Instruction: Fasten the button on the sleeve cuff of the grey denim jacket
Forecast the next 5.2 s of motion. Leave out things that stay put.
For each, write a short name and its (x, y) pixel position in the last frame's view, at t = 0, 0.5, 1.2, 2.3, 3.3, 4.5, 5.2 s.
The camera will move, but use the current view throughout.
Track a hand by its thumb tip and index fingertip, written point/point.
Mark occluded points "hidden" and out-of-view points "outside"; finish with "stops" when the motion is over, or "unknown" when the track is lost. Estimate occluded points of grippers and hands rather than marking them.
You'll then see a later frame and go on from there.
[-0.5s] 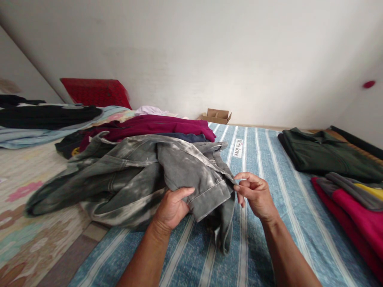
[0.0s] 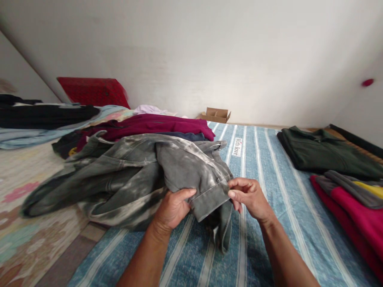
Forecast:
left hand: (196, 191)/(197, 173) (198, 191)/(199, 175) (197, 192)/(198, 174) (224, 216)/(224, 197) (210, 184)/(212, 192) (217, 186)/(218, 192) (214, 184)/(215, 194)
right hand: (226, 194)/(226, 191) (225, 192)/(228, 199) (231, 194)/(227, 196) (229, 193)/(228, 198) (221, 188)/(214, 177) (222, 185)/(221, 194) (222, 184)/(225, 196)

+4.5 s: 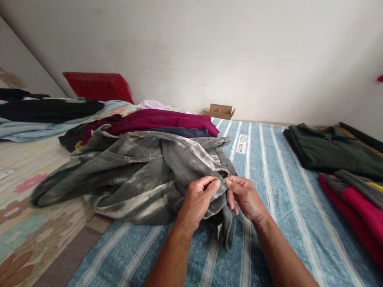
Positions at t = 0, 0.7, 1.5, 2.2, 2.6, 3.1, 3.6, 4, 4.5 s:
left hand: (221, 182)/(223, 189) (219, 180)/(219, 190) (221, 182)/(223, 190) (222, 182)/(223, 189) (216, 180)/(216, 186) (202, 175)/(202, 178) (200, 180)/(201, 184) (229, 227)/(221, 228) (215, 202)/(215, 209)
right hand: (226, 181)/(226, 190) (226, 180)/(229, 192) (230, 176)/(224, 185) (230, 177)/(224, 186) (226, 183)/(221, 182) (230, 185)/(227, 181) (228, 197)/(226, 189) (231, 189)/(227, 185) (236, 190)/(233, 188)

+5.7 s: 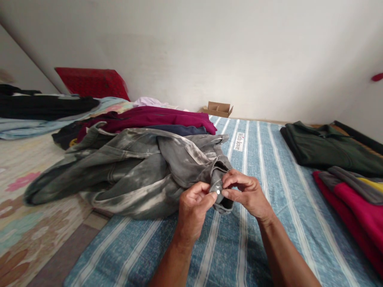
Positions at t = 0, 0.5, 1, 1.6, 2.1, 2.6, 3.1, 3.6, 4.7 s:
right hand: (223, 194)/(225, 191) (218, 215)/(219, 188) (220, 205)/(219, 188) (223, 194)/(224, 193) (225, 194)/(225, 197) (223, 192)/(226, 197) stops

